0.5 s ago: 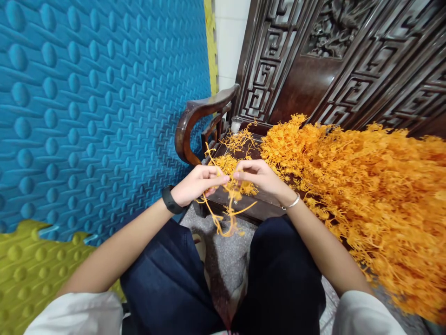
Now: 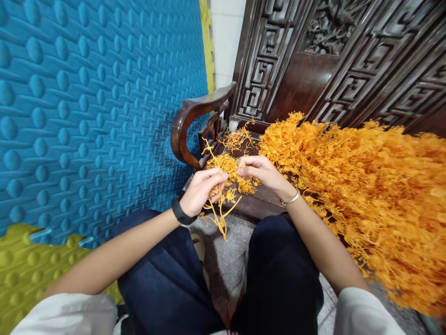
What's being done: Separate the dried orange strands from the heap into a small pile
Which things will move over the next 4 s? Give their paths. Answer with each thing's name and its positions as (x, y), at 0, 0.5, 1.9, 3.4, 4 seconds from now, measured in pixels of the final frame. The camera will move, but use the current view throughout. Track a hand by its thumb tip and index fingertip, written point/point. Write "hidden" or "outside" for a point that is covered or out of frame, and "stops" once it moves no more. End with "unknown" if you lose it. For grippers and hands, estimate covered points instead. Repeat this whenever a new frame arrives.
dried orange branching sprig: (220, 194) (217, 188) (211, 185) (208, 169) (210, 167)
left hand: (229, 174)/(221, 187) (223, 167)/(217, 181) (218, 158)/(217, 174) (218, 164)/(220, 165) (216, 159)/(220, 163)
right hand: (236, 172)/(245, 178) (232, 168)/(241, 173) (232, 160)/(236, 163) (213, 179)/(215, 175) (220, 165)/(223, 166)

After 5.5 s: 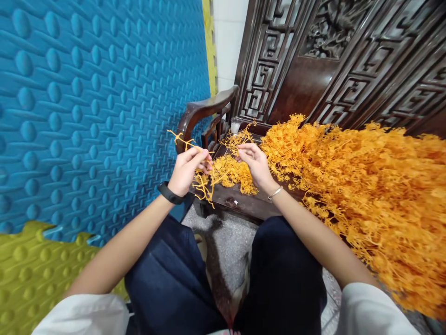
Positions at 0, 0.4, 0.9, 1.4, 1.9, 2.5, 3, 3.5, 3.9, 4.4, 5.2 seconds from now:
dried orange branching sprig: (199, 169) (202, 184) (204, 181) (216, 189) (216, 184) (219, 180) (221, 183) (218, 182) (216, 182) (216, 182) (222, 187)
left hand: (209, 151)/(209, 160) (212, 160)/(212, 167) (216, 160)/(215, 166) (229, 180)/(227, 179) (232, 170)/(226, 182) (235, 165)/(233, 174) (228, 164)/(232, 169) (227, 173)/(230, 164) (224, 176)/(230, 162) (224, 172)/(229, 163) (234, 174)/(231, 181)
right hand: (238, 152)/(239, 150) (241, 153)/(241, 151) (220, 178)/(226, 180) (227, 170)/(224, 167) (232, 161)/(234, 162) (249, 151)/(255, 151) (245, 154)/(246, 154) (243, 165)/(239, 162) (242, 166)/(234, 161) (236, 168)/(232, 160) (233, 168)/(238, 163)

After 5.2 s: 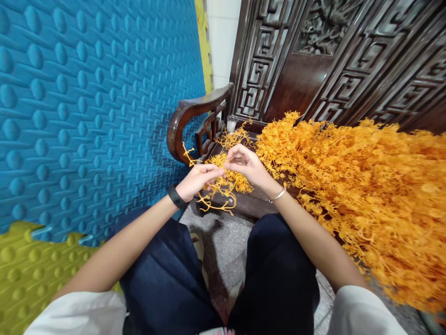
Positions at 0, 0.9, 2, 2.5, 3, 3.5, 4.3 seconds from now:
dried orange branching sprig: (214, 185) (209, 187) (199, 176) (209, 177) (210, 183) (214, 188) (216, 173)
left hand: (226, 172)/(224, 179) (219, 172)/(219, 181) (201, 154)/(213, 159) (216, 165)/(219, 163) (223, 178)/(219, 176) (226, 168)/(219, 173) (222, 159)/(221, 160)
right hand: (225, 166)/(230, 160) (239, 156)/(245, 151) (203, 182)/(205, 178) (216, 168)/(226, 166) (218, 167)/(225, 164) (223, 159)/(227, 158) (234, 157)/(238, 155)

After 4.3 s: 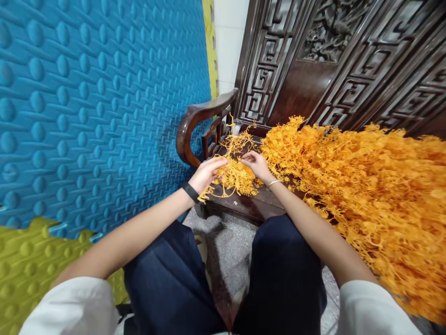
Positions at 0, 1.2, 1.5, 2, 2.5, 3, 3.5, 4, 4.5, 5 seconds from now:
dried orange branching sprig: (222, 176) (228, 155) (209, 189) (222, 192) (216, 204) (209, 194) (211, 190) (212, 190) (228, 191) (227, 187)
left hand: (229, 162)/(227, 163) (197, 134)/(203, 139) (195, 132)/(198, 136) (238, 195)/(240, 182) (236, 183)/(229, 189) (232, 183)/(227, 186) (235, 168)/(231, 178) (243, 167)/(239, 178) (232, 158)/(236, 166) (223, 151)/(235, 160)
right hand: (239, 160)/(243, 159) (246, 172)/(244, 171) (235, 186)/(228, 191) (234, 181)/(230, 186) (251, 152)/(249, 143) (228, 181)/(230, 177) (232, 163)/(239, 164) (258, 149)/(261, 150) (255, 156)/(256, 155) (249, 157)/(250, 152)

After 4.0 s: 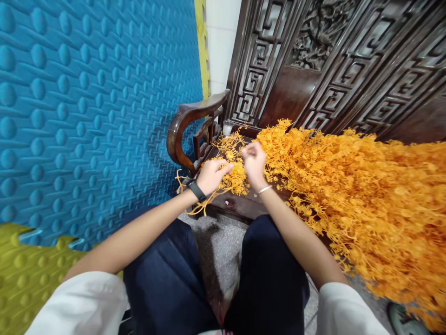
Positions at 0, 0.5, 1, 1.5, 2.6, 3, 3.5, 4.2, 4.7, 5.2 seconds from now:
dried orange branching sprig: (203, 191) (219, 192) (218, 187) (215, 182) (210, 190) (216, 192) (230, 189) (233, 184) (241, 198) (227, 195)
left hand: (234, 168)/(230, 179) (223, 159)/(227, 166) (214, 151)/(227, 161) (217, 152)/(227, 157) (229, 165)/(224, 170) (228, 164)/(220, 169) (233, 162)/(225, 167) (230, 158)/(226, 168) (238, 166)/(233, 176) (223, 162)/(228, 173)
right hand: (248, 150)/(251, 151) (246, 156)/(246, 156) (240, 158)/(240, 153) (227, 170)/(224, 162) (224, 163)/(227, 163) (226, 158)/(230, 164) (232, 154)/(233, 159) (231, 153)/(230, 157) (272, 147)/(273, 151) (243, 162)/(242, 162)

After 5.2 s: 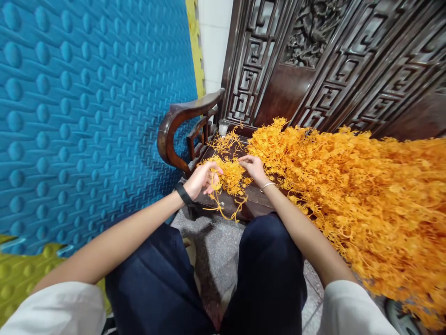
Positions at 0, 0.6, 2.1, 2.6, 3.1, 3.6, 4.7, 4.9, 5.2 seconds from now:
dried orange branching sprig: (222, 196) (214, 199) (217, 203) (223, 199) (223, 207) (213, 208) (203, 184) (204, 189) (202, 193)
left hand: (217, 162)/(222, 173) (225, 172)/(226, 175) (222, 172)/(220, 179) (219, 167)/(219, 171) (222, 175)/(222, 183) (214, 171)/(219, 185) (217, 172)/(209, 171) (218, 173)/(212, 176) (217, 170)/(209, 175)
right hand: (239, 162)/(238, 161) (237, 156)/(233, 157) (222, 163)/(226, 165) (222, 155)/(224, 158) (253, 148)/(256, 150) (232, 161)/(233, 158) (215, 173)/(216, 171) (216, 170)/(218, 170) (217, 164)/(218, 165)

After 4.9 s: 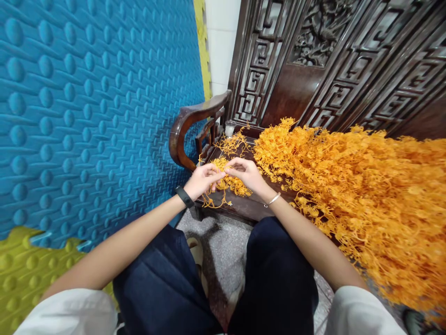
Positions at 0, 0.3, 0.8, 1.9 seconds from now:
dried orange branching sprig: (213, 189) (211, 193) (222, 189) (220, 206)
left hand: (227, 174)/(221, 176) (226, 170)/(218, 175) (227, 164)/(222, 169) (225, 172)/(228, 179)
right hand: (225, 170)/(226, 170) (225, 165)/(227, 166) (228, 158)/(229, 158) (250, 156)/(253, 154)

